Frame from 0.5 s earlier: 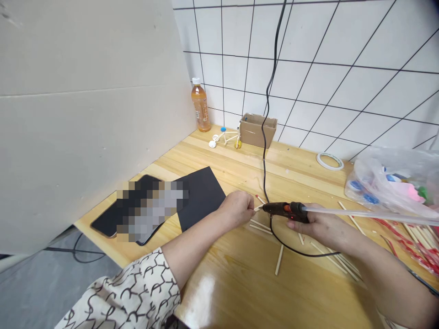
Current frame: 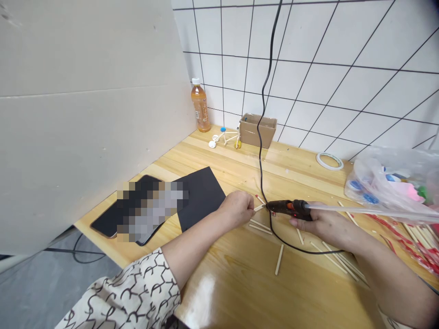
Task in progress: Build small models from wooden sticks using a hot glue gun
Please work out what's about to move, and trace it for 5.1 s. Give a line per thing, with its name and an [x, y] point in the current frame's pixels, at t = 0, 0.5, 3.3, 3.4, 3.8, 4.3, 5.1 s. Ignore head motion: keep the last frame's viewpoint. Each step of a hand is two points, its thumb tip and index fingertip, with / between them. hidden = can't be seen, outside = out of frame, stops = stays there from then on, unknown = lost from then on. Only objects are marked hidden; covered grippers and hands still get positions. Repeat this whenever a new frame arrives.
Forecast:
black hot glue gun: [294, 208] [291, 210] hidden hidden [304, 209] [297, 213] [296, 212]

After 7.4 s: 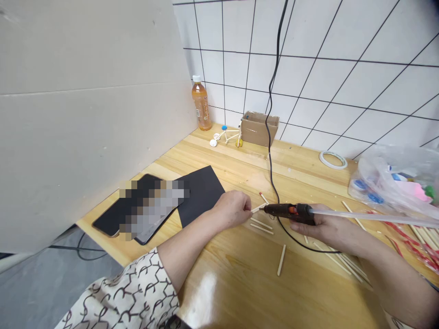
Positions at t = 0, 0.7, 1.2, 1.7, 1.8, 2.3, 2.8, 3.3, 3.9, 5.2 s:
black hot glue gun: [296, 212] [296, 210] [292, 211] [295, 210] [297, 210] [321, 201] [317, 190] [314, 182] [304, 186] [304, 187]
right hand: [289, 223]/[297, 231] [288, 220]/[295, 227] [286, 222]/[293, 229] [288, 221]/[288, 226] [289, 221]/[287, 224] [311, 215]/[312, 219] unknown

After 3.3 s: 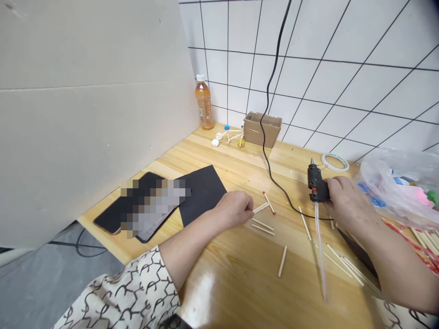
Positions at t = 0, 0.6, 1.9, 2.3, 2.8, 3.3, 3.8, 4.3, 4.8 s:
black hot glue gun: [316, 184] [305, 188] stops
right hand: [322, 194]/[320, 187] [315, 197]/[308, 188] [276, 209]/[274, 212] stops

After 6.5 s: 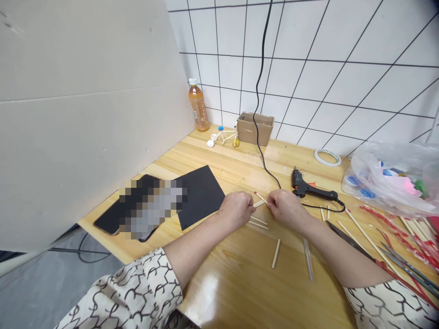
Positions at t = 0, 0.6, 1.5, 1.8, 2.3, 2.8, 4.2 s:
right hand: [271, 203]/[270, 208] [271, 203]/[271, 208] [298, 193]/[295, 189] [321, 197]/[310, 187] [324, 201]/[316, 196] [313, 193]/[303, 186] [271, 205]/[272, 211]

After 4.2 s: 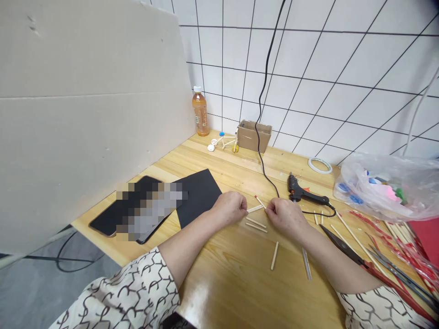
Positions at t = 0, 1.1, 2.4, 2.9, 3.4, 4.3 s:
black hot glue gun: [295, 189] [295, 189] [304, 183] [309, 192] [289, 207] [322, 183]
right hand: [270, 209]/[270, 215] [292, 202]/[292, 205] [308, 192]/[307, 186] [302, 204]/[311, 207] [283, 217]/[288, 220] [315, 195]/[327, 198]

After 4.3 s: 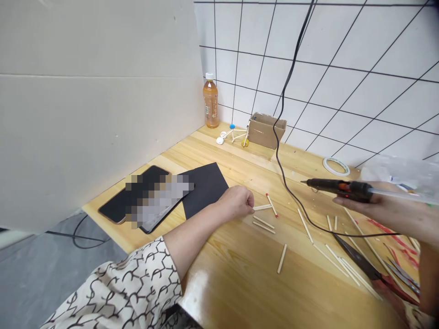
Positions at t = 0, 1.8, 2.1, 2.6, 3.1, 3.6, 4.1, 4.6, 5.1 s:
black hot glue gun: [345, 188] [292, 207] [291, 206] [292, 207] [297, 206] [294, 207] [296, 205] stops
right hand: [334, 200]/[346, 205] [284, 216]/[285, 217] [283, 216]/[285, 217] [283, 216]/[291, 220] [287, 217]/[290, 218] [285, 217]/[286, 218] [287, 216]/[288, 216] stops

